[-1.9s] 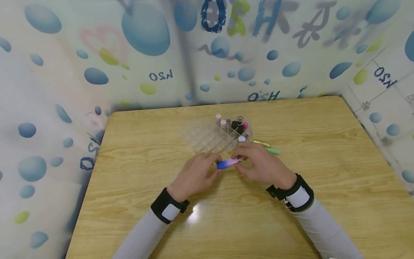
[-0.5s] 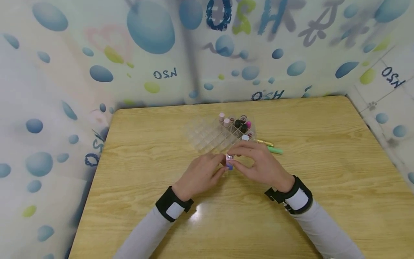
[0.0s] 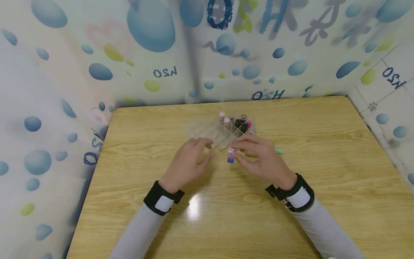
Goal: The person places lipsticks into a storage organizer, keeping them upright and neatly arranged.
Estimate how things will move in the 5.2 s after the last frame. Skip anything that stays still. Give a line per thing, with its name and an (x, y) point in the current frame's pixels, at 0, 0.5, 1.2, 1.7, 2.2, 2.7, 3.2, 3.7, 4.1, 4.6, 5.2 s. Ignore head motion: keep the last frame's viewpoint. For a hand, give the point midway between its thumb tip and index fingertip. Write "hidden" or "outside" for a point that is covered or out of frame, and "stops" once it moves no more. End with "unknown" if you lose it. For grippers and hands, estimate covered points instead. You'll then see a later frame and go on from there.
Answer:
blue and pink gradient lipstick: (232, 155) (236, 142) (232, 127) (233, 124) (232, 125) (231, 127) stops
left hand: (209, 149) (196, 139) (195, 140) (194, 143) stops
right hand: (227, 154) (233, 139) (229, 123) (229, 120) (228, 122) (228, 124) (227, 124) (227, 127) (227, 128) (227, 128) (233, 128)

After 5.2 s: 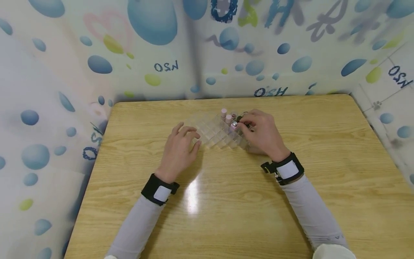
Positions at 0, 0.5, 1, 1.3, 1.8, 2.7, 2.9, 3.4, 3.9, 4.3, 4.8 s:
beige lipstick tube: (256, 150) (256, 150) (256, 150) (256, 150) (258, 152) (252, 159) (247, 164) (237, 166) stops
left hand: (196, 140) (200, 139) (211, 145) (217, 150) (223, 157) (225, 162) (226, 162) (227, 165) (228, 169) stops
right hand: (235, 125) (246, 129) (258, 141) (259, 148) (259, 155) (254, 162) (249, 165) (238, 168) stops

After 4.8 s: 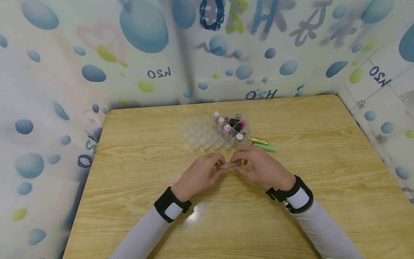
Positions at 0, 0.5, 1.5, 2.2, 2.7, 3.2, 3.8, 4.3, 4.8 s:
beige lipstick tube: (228, 165) (228, 166) (226, 165) (231, 158) (232, 153) (230, 143) (230, 130) (233, 128) (233, 129)
left hand: (222, 169) (223, 170) (223, 169) (214, 157) (195, 139) (189, 137) stops
right hand: (229, 168) (224, 167) (223, 166) (229, 157) (230, 150) (229, 141) (228, 125) stops

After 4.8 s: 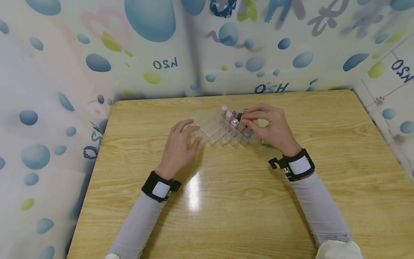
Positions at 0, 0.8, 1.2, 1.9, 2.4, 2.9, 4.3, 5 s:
green lipstick tube: (266, 143) (266, 143) (266, 143) (266, 143) (266, 143) (266, 143) (273, 145) (261, 156)
left hand: (196, 133) (196, 133) (196, 133) (196, 133) (196, 133) (199, 134) (225, 154) (231, 161)
right hand: (240, 121) (238, 128) (237, 129) (236, 130) (237, 129) (250, 123) (274, 149) (262, 160)

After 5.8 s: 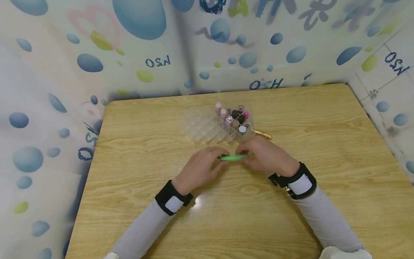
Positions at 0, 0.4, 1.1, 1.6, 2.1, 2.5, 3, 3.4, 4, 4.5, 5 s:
green lipstick tube: (234, 158) (230, 153) (228, 152) (226, 153) (229, 154) (229, 146) (221, 143) (218, 136) (214, 125) (208, 116) (203, 108)
left hand: (225, 160) (221, 157) (220, 158) (221, 159) (222, 157) (202, 137) (189, 130) (189, 134) stops
right hand: (235, 160) (233, 155) (226, 151) (224, 153) (226, 152) (228, 144) (221, 141) (217, 132) (212, 119) (205, 110) (200, 102)

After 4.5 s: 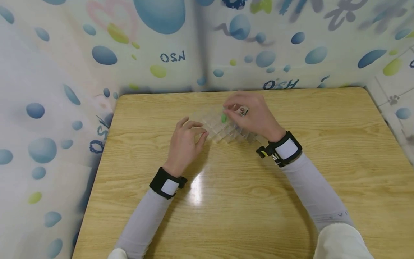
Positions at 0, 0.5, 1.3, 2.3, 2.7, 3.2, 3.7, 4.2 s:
green lipstick tube: (224, 115) (220, 107) (217, 104) (219, 110) stops
right hand: (221, 109) (216, 101) (213, 98) (213, 106) (213, 107) (213, 108) (214, 107) (219, 105)

